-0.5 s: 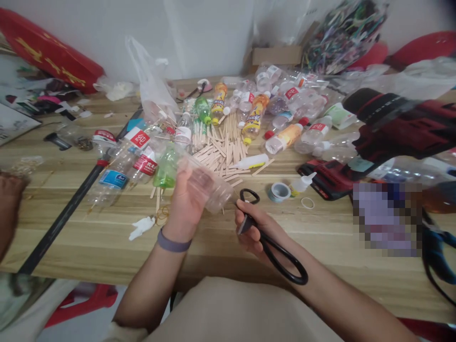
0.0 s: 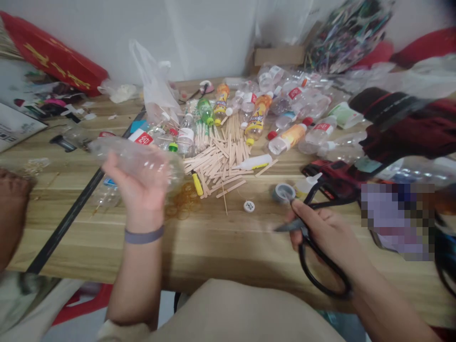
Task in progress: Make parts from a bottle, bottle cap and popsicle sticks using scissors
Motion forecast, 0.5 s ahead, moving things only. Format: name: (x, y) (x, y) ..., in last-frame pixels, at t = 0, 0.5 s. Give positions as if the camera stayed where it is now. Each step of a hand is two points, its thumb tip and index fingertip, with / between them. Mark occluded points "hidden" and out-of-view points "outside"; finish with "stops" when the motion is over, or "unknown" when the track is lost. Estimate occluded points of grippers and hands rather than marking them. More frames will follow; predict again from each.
clear plastic bottle without label: (137, 161) (220, 189)
black scissors: (312, 233) (274, 237)
left hand: (113, 152)/(135, 145) (192, 168)/(219, 168)
right hand: (283, 200)/(283, 228) (276, 223)/(259, 203)

